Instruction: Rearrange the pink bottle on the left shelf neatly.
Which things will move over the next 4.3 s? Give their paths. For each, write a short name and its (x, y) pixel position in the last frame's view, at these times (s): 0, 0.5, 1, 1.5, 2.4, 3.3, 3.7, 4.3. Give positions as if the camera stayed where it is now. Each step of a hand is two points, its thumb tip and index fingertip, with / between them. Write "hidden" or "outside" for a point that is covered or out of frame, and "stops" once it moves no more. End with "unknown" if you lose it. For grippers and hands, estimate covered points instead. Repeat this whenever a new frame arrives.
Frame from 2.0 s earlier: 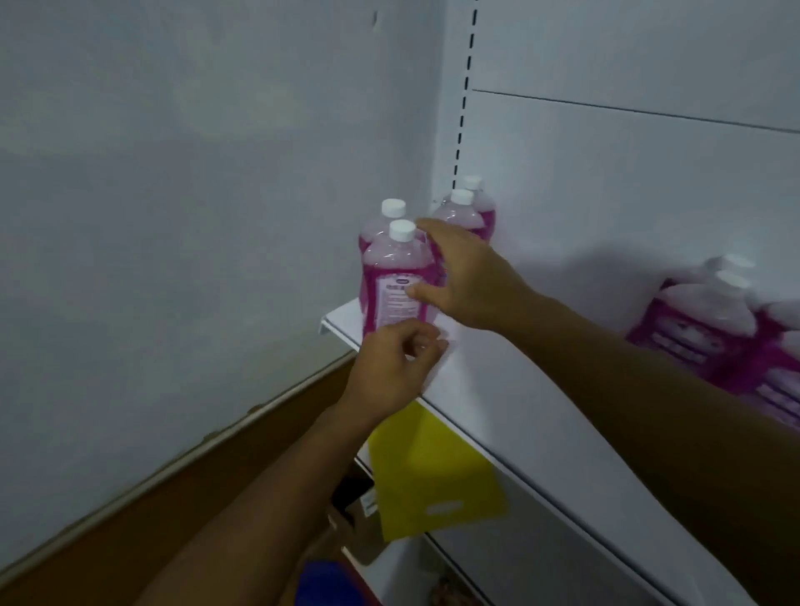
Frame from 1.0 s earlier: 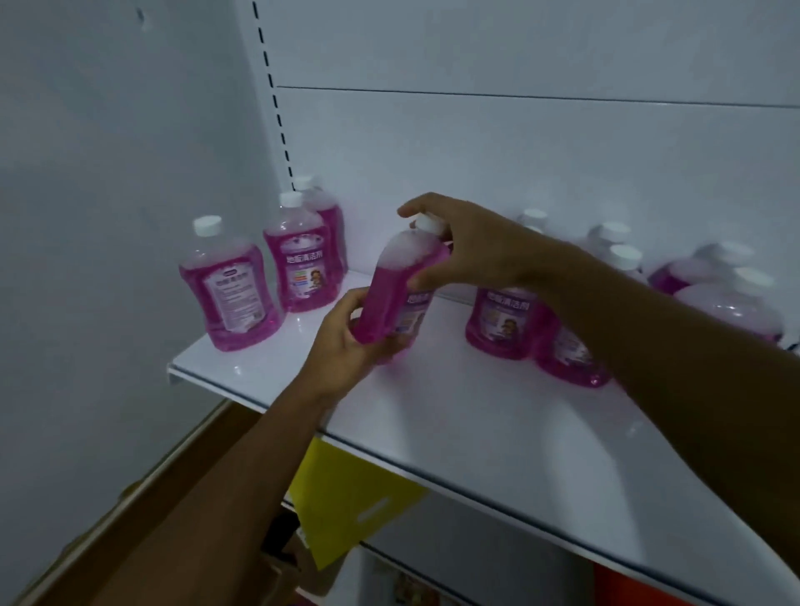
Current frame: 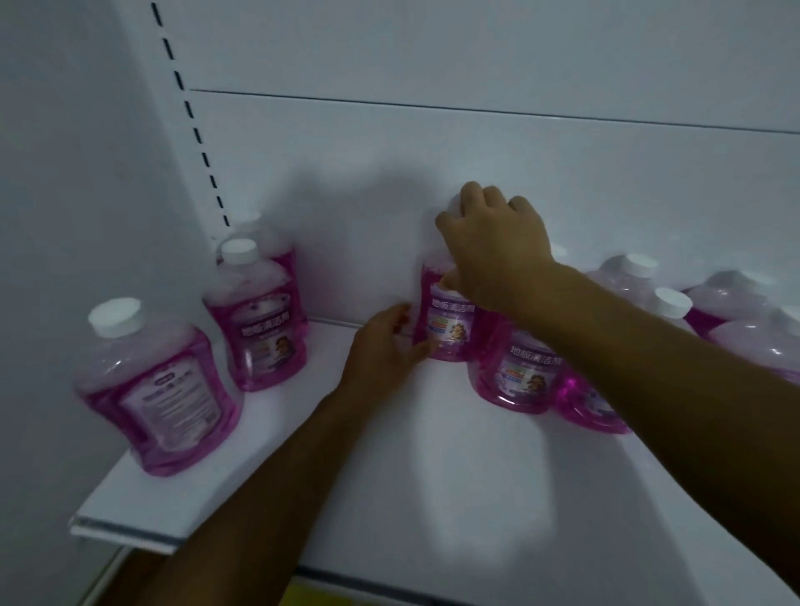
pink bottle with white cap: (255, 320) (255, 320) (336, 337) (448, 336) stops
pink bottle with white cap: (160, 391) (160, 391) (160, 391) (160, 391) (160, 391) (317, 326) (375, 289) (383, 291)
left hand: (435, 341)/(415, 305) (319, 397)/(310, 382) (341, 368)/(296, 323) (438, 366)/(425, 332) (227, 436)/(229, 442) (341, 389)/(308, 332) (371, 336)/(359, 295) (375, 324)/(367, 295)
right hand: (440, 269)/(450, 216) (241, 317)/(216, 222) (317, 324)/(312, 265) (430, 321)/(439, 268) (145, 393)/(120, 275) (312, 333)/(302, 250) (358, 277)/(376, 220) (362, 273)/(394, 225)

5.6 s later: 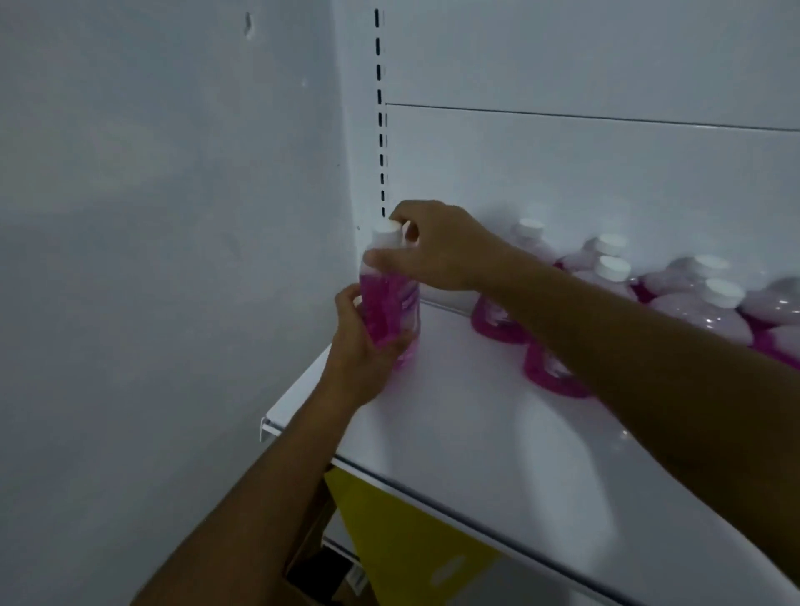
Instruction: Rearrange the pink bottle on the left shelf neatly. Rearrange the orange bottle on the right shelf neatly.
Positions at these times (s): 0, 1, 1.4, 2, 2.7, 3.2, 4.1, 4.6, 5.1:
pink bottle with white cap: (390, 297) (500, 305) (501, 309) (541, 325) hidden hidden hidden hidden hidden
left hand: (417, 332)/(376, 288) (486, 330)/(488, 299) (487, 331)/(485, 301) (603, 412)/(545, 356) unknown
right hand: (365, 257)/(391, 238) (507, 284)/(512, 233) (517, 285)/(518, 236) (668, 402)/(716, 311) unknown

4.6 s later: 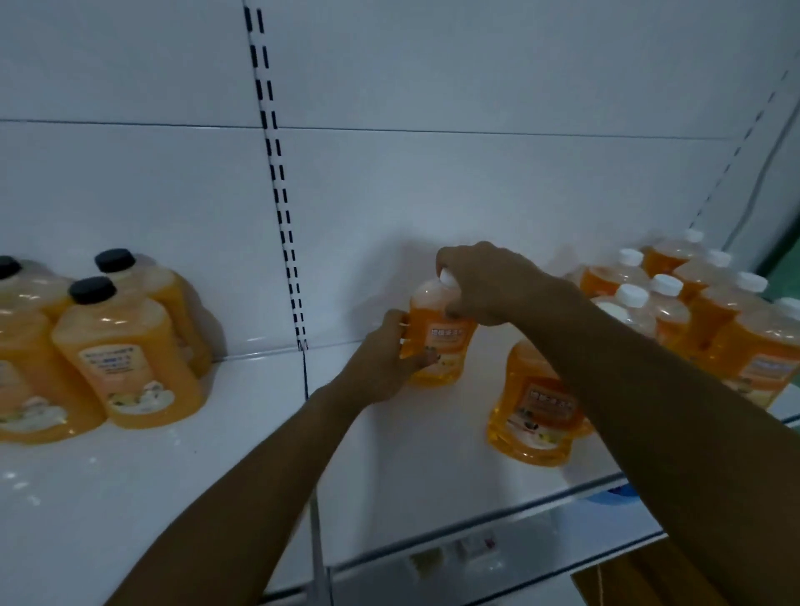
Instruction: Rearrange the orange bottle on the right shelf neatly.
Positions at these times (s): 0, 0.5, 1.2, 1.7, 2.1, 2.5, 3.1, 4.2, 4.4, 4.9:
orange bottle with white cap: (439, 331) (362, 310) (392, 304) (398, 283) stops
orange bottle with white cap: (538, 402) (538, 402) (538, 402) (538, 402) (538, 402) (540, 406) (416, 347) (401, 328) stops
orange bottle with white cap: hidden (609, 336) (609, 336) (609, 336) (609, 336) (609, 336) (609, 336) (609, 336) (599, 377) (556, 367)
left hand: (436, 351)/(420, 320) (362, 326)/(342, 308) (389, 320)/(370, 310) (423, 353)/(392, 332) (489, 363)/(474, 341) (524, 444)/(526, 407) (419, 385)/(403, 338) (518, 405)/(497, 367) (567, 418)/(546, 377) (598, 427)/(526, 349)
right hand: (443, 310)/(441, 273) (372, 271)/(363, 249) (401, 274)/(396, 244) (419, 301)/(426, 253) (497, 304)/(515, 275) (524, 389)/(552, 305) (425, 347)/(433, 282) (557, 344)/(582, 304) (592, 366)/(646, 322) (525, 347)/(582, 320)

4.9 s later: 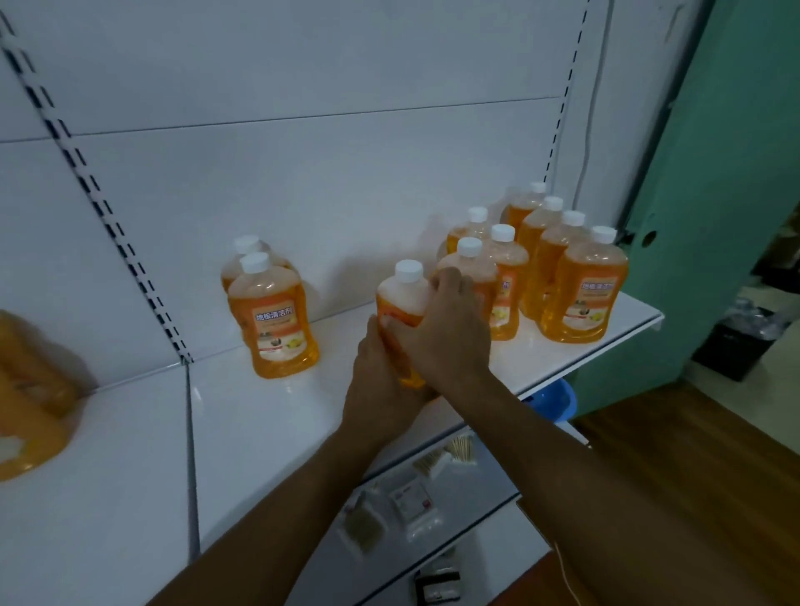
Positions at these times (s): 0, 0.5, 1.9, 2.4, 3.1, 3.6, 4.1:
orange bottle with white cap: (406, 322) (360, 304) (315, 246) stops
orange bottle with white cap: (470, 275) (470, 275) (470, 275) (467, 295) (348, 295) (344, 297) (340, 297)
left hand: (455, 368)/(396, 314) (372, 344)/(354, 297) (428, 333)/(416, 310) (464, 345)/(460, 305) (365, 321)/(349, 293) (387, 335)/(374, 314) (495, 313)/(478, 277)
right hand: (382, 311)/(431, 276) (331, 290)/(342, 243) (394, 267)/(400, 222) (457, 302)/(486, 251) (344, 296)/(349, 249) (343, 292)/(350, 243) (493, 269)/(526, 215)

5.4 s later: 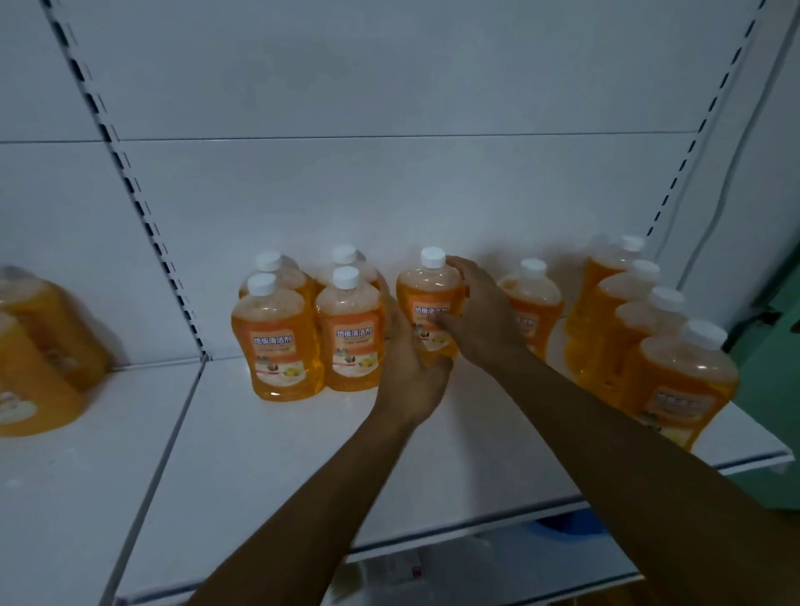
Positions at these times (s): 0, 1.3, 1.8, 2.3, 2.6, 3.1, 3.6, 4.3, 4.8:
orange bottle with white cap: (431, 306) (415, 263) stops
orange bottle with white cap: (529, 307) (530, 319) (488, 324) (425, 322) stops
orange bottle with white cap: (675, 387) (675, 387) (675, 387) (675, 387) (675, 387) (675, 387) (666, 397) (560, 382) (499, 304)
left hand: (453, 345)/(408, 284) (518, 360)/(482, 320) (483, 363)/(483, 322) (434, 353)/(428, 325) (447, 367)/(450, 342) (527, 408)/(501, 366) (624, 473)/(589, 397) (556, 429)/(529, 377) (513, 365)/(495, 311)
right hand: (427, 316)/(445, 259) (525, 314)/(570, 269) (482, 319)/(512, 286) (419, 316)/(445, 274) (425, 317)/(449, 278) (529, 385)/(544, 353) (702, 405)/(770, 344) (563, 366)/(582, 310) (489, 288)/(491, 254)

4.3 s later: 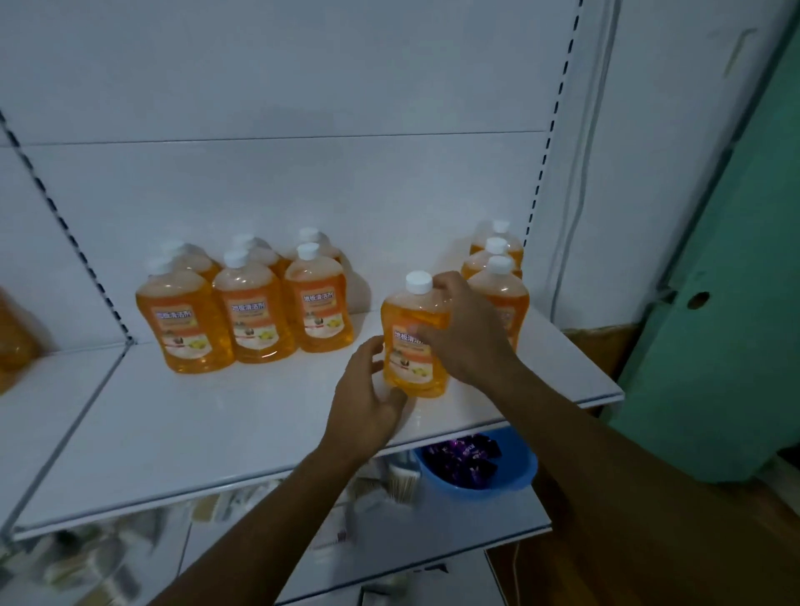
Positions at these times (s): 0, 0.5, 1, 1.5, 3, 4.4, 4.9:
orange bottle with white cap: (416, 337) (382, 280) (370, 271) (379, 244) stops
orange bottle with white cap: (499, 300) (499, 300) (499, 300) (499, 300) (392, 301) (388, 291) (388, 291)
orange bottle with white cap: (486, 262) (486, 262) (486, 262) (486, 262) (486, 262) (497, 286) (490, 288)
left hand: (412, 376)/(392, 334) (398, 332)/(379, 286) (403, 324)/(373, 283) (404, 349)/(390, 317) (392, 329)/(387, 291) (497, 333)/(488, 289) (487, 324)/(469, 302)
right hand: (408, 320)/(427, 275) (377, 266)/(380, 238) (366, 267)/(375, 228) (370, 283)/(383, 246) (381, 295)/(405, 248) (490, 286)/(525, 251) (450, 289)/(501, 248)

